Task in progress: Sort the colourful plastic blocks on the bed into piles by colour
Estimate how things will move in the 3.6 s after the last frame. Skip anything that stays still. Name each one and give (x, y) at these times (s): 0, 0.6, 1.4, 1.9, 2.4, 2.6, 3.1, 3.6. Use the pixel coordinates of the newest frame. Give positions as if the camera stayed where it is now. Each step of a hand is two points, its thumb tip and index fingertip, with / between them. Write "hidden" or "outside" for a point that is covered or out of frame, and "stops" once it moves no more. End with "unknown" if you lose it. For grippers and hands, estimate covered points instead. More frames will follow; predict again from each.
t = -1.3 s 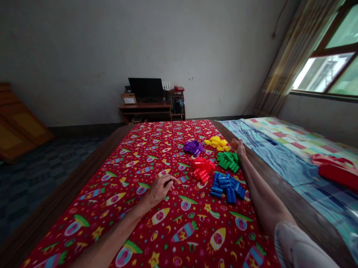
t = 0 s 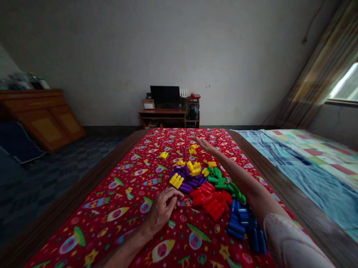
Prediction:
pile of colourful plastic blocks: (211, 189) (209, 194) (202, 220) (188, 204) (134, 197) (140, 197) stops
left hand: (178, 197)/(183, 200) (171, 150)/(174, 154) (163, 200)/(170, 185) outside/(249, 262) (162, 220)/(168, 208) (139, 220)/(148, 201) (141, 239)/(142, 206) (134, 231)/(129, 200)
right hand: (193, 138)/(189, 140) (221, 153)/(213, 156) (213, 176)/(204, 171) (226, 181)/(218, 178) (166, 175)/(159, 171) (179, 202)/(177, 184) (155, 198)/(155, 184) (185, 163)/(183, 162)

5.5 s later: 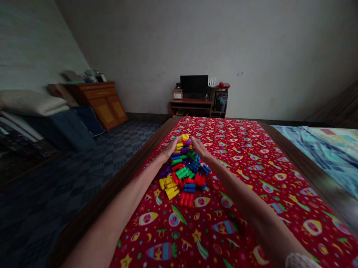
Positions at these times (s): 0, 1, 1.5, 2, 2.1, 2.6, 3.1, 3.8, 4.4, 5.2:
pile of colourful plastic blocks: (185, 170) (184, 158) (184, 159) (184, 161) (185, 160) (185, 165) (189, 166) (190, 165) (190, 162) (191, 157)
left hand: (176, 136)/(182, 136) (175, 164)/(169, 149) (171, 157)/(170, 145) (179, 149)/(179, 144) (181, 150)/(182, 145) (190, 139)/(189, 137) (190, 157)/(192, 144) (182, 166)/(183, 154) (212, 181)/(214, 172) (186, 177)/(191, 165)
right hand: (190, 137)/(184, 138) (200, 169)/(201, 152) (211, 157)/(208, 151) (259, 159)/(259, 162) stops

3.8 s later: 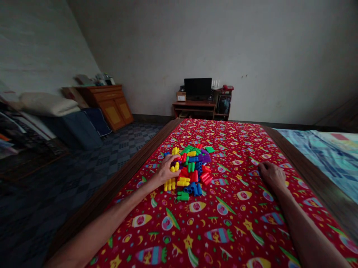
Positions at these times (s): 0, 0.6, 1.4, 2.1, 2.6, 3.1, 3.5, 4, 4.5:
pile of colourful plastic blocks: (188, 168) (189, 165) (189, 161) (191, 165) (194, 164) (208, 166) (208, 164) (219, 163) (213, 163)
left hand: (180, 169)/(182, 156) (210, 185)/(212, 176) (183, 180)/(189, 168) (182, 148)/(187, 143) (194, 135)/(199, 140) (210, 147)/(217, 147) (189, 179)/(186, 162) (212, 143)/(212, 136) (213, 136)/(216, 142)

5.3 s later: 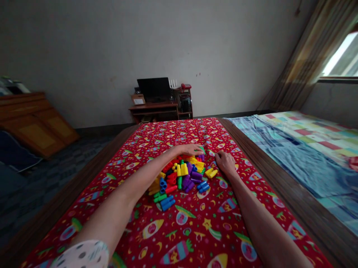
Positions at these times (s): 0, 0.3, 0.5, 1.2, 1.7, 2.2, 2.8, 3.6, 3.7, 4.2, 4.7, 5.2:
pile of colourful plastic blocks: (181, 176) (180, 185) (178, 183) (167, 177) (173, 173) (169, 173) (172, 172) stops
yellow plastic block: hidden hidden hidden hidden hidden (195, 173) (194, 172) (232, 146) stops
yellow plastic block: hidden hidden hidden hidden hidden hidden hidden (205, 166) (205, 166) (205, 166) (206, 160) (221, 144)
left hand: (203, 155)/(203, 157) (186, 159)/(192, 159) (180, 205)/(190, 188) (198, 197)/(205, 188) (176, 186)/(177, 168) (148, 185)/(140, 168) (145, 162)/(147, 158) (152, 168)/(157, 161) stops
right hand: (216, 155)/(216, 156) (216, 155)/(216, 156) (216, 155)/(216, 157) (217, 155)/(216, 157) (217, 155)/(217, 157) (202, 155)/(200, 151) (195, 174)/(195, 170) (231, 151)/(230, 152) (232, 153)/(231, 153) (238, 152)/(239, 152) (206, 165)/(206, 160) (207, 155)/(205, 155)

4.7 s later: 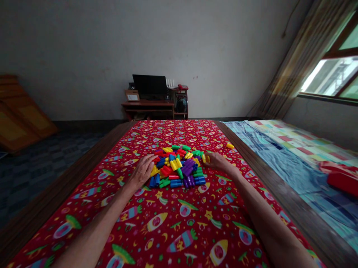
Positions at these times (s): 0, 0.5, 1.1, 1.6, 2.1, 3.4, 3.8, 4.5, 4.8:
yellow plastic block: (205, 159) (220, 144) (220, 144) (220, 144) hidden hidden hidden hidden hidden
yellow plastic block: (196, 162) (196, 162) (217, 149) (219, 150) (219, 150) (219, 150) (219, 150) hidden hidden
yellow plastic block: (189, 156) (189, 156) (189, 156) (187, 155) (213, 140) hidden hidden hidden hidden
yellow plastic block: (176, 164) (176, 164) (176, 164) (176, 164) (176, 164) (219, 140) hidden hidden hidden
yellow plastic block: (154, 170) (154, 170) (154, 170) (154, 170) (154, 170) (153, 172) (152, 164) (210, 138) hidden
left hand: (152, 163)/(158, 157) (152, 162)/(158, 157) (152, 163)/(158, 157) (152, 163)/(158, 157) (152, 163)/(158, 158) (156, 169)/(156, 164) (156, 161)/(154, 162) (167, 164)/(169, 161) (162, 157)/(162, 155)
right hand: (206, 163)/(205, 159) (206, 153)/(204, 154) (216, 146)/(217, 142) (190, 155)/(187, 157) (211, 141)/(210, 138) (218, 138)/(216, 137) (173, 162)/(173, 165) (210, 140)/(212, 142) (212, 138)/(213, 141)

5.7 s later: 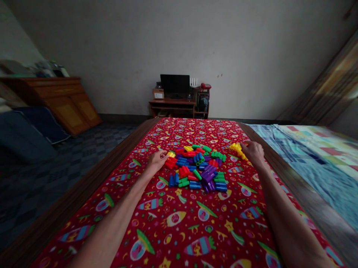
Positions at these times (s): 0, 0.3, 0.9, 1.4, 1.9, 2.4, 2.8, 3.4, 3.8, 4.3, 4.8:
yellow plastic block: (171, 155) (171, 151) (231, 138) hidden hidden hidden hidden hidden hidden hidden hidden
yellow plastic block: (189, 149) (189, 149) (189, 149) (188, 146) (221, 140) hidden hidden hidden hidden hidden hidden
yellow plastic block: hidden hidden hidden hidden hidden hidden (177, 170) (198, 151) (250, 134) hidden hidden
left hand: (170, 156)/(169, 156) (174, 153)/(169, 155) (176, 151)/(179, 151) (185, 148)/(189, 146) (181, 159)/(181, 162) (180, 172)/(179, 171) (178, 163)/(180, 162) (199, 151)/(198, 150) (198, 149)/(201, 148) (192, 145)/(195, 146) (193, 146)/(195, 146)
right hand: (241, 144)/(241, 144) (204, 151)/(202, 149) (232, 141)/(232, 140) (221, 143)/(217, 144) (223, 141)/(223, 147) (232, 140)/(230, 145) (198, 158)/(198, 163) (198, 156)/(200, 160) (250, 140)/(249, 139) (248, 146)/(248, 145) (227, 149)/(233, 139)

